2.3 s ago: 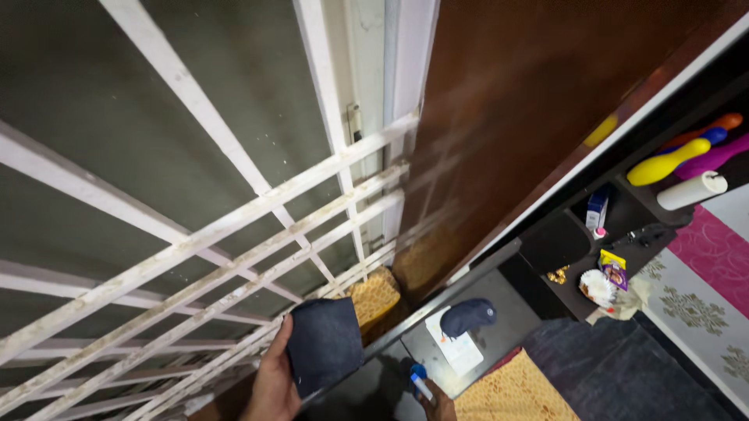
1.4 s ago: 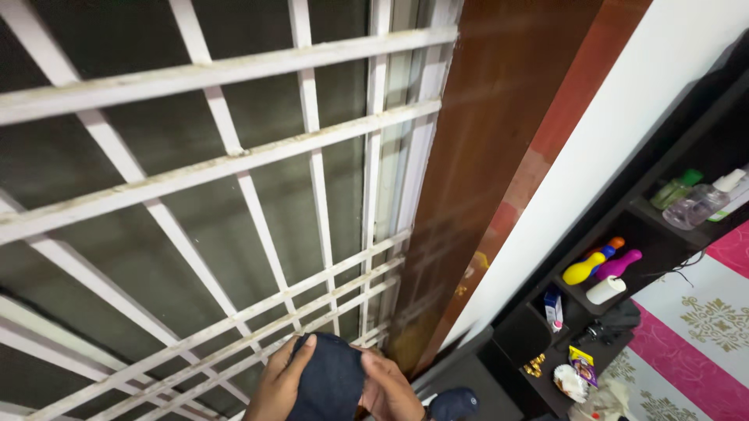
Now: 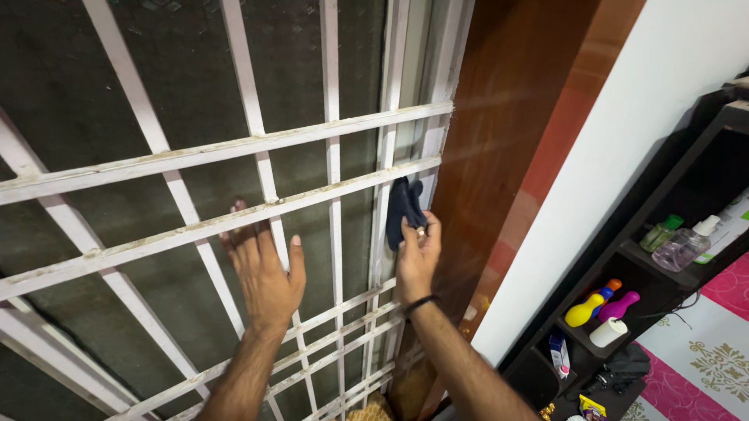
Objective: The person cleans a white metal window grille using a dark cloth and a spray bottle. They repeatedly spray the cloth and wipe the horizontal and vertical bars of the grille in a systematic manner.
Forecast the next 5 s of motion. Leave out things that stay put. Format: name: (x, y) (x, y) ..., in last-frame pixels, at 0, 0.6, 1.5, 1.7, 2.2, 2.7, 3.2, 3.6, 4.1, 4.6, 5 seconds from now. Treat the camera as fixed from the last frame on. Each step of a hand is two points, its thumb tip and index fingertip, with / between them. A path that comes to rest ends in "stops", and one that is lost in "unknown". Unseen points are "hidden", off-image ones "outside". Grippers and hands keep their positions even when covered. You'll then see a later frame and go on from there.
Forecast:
dark navy cloth: (404, 212) (321, 188) (318, 182) (285, 212) (316, 198) (354, 178) (316, 189) (351, 169) (354, 172) (360, 161) (361, 203)
left hand: (294, 243)/(258, 210) (294, 246)/(273, 213) (295, 248)/(271, 217) (294, 249)/(271, 213) (301, 248)/(268, 211) (273, 233)/(235, 202) (282, 226)/(232, 195) (295, 232)/(251, 203) (288, 240)/(259, 203) (286, 237)/(257, 203) (284, 233)/(257, 202)
right hand: (408, 224)/(417, 215) (352, 207)/(340, 191) (290, 228)/(301, 196) (292, 259)/(277, 226) (292, 251)/(293, 214) (333, 204)/(341, 175) (291, 230)/(295, 199) (320, 191)/(345, 163) (331, 197)/(357, 169) (327, 187)/(368, 158) (345, 220)/(369, 204)

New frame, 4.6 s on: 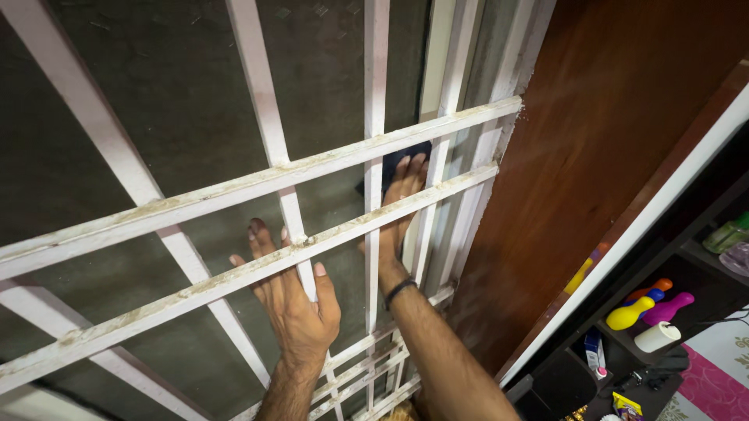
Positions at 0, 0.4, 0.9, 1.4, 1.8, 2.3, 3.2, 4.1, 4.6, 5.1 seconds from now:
dark navy cloth: (398, 167) (397, 211) (404, 167) (402, 200) (400, 184) (403, 194) (389, 223) (433, 159) (430, 218) (435, 189)
left hand: (320, 268)/(284, 230) (319, 264)/(284, 229) (321, 266)/(288, 230) (324, 263)/(288, 228) (329, 262)/(305, 229) (329, 262)/(300, 227) stops
right hand: (360, 199)/(409, 163) (380, 233)/(406, 212) (391, 183)/(422, 167) (385, 218)/(401, 199) (364, 219)/(389, 190) (392, 223)/(388, 228) (389, 228)/(392, 216) (407, 175)/(421, 158) (398, 224)/(420, 204) (398, 192)/(424, 178)

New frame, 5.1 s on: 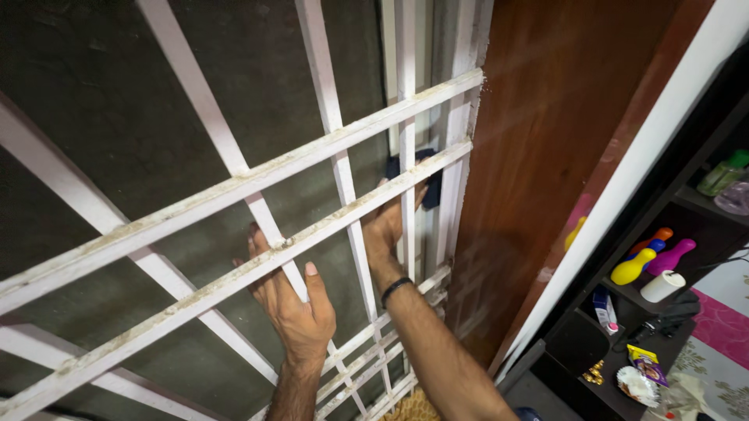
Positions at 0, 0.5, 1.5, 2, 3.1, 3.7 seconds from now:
dark navy cloth: (415, 178) (411, 141) (412, 206) (416, 97) (394, 201) (385, 217)
right hand: (378, 186)/(403, 168) (374, 147)/(415, 130) (373, 212)/(416, 189) (353, 112)/(407, 82) (365, 224)/(374, 193) (357, 245)/(366, 211)

